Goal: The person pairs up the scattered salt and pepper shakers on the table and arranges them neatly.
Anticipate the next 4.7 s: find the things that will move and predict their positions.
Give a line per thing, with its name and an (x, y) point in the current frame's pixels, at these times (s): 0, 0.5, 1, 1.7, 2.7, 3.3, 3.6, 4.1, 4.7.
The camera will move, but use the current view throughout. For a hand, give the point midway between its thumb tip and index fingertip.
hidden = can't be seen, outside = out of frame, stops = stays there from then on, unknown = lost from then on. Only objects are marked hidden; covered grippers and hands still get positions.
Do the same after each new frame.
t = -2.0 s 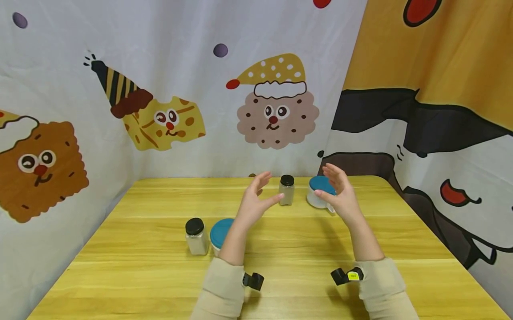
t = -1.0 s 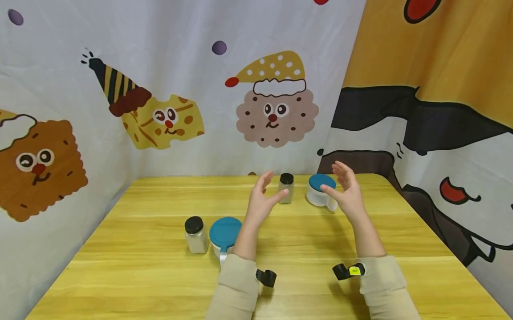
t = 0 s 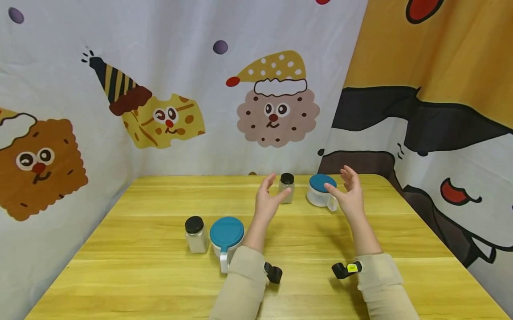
right hand: (338, 175) (338, 178) (338, 181) (337, 182) (333, 184) (330, 184) stops

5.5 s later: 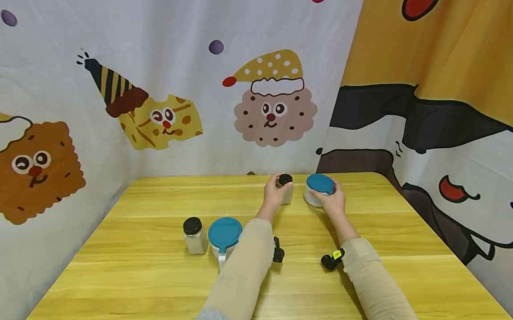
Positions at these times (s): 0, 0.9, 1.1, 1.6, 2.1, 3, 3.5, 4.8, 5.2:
glass shaker with black cap: (285, 189) (288, 190) (290, 190) (292, 191) (295, 192) (299, 196) (300, 200) (300, 213) (298, 216)
white seasoning pot with blue lid: (319, 190) (321, 191) (322, 191) (325, 190) (329, 192) (334, 197) (335, 201) (332, 211) (332, 214)
left hand: (290, 177) (293, 178) (294, 179) (298, 180) (301, 182) (305, 187) (307, 191) (307, 203) (305, 205)
right hand: (325, 185) (326, 185) (327, 185) (330, 185) (334, 186) (338, 191) (339, 195) (338, 204) (338, 208)

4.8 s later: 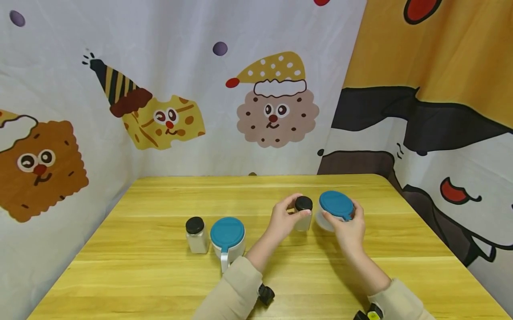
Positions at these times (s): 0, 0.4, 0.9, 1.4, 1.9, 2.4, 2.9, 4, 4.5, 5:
glass shaker with black cap: (302, 213) (300, 216) (298, 219) (298, 223) (296, 226) stops
white seasoning pot with blue lid: (334, 212) (333, 214) (333, 218) (333, 222) (333, 226) (332, 228) (330, 230) stops
left hand: (309, 203) (307, 205) (305, 209) (304, 213) (303, 217) stops
right hand: (340, 205) (340, 208) (340, 212) (339, 215) (339, 220) (338, 222) (335, 225) stops

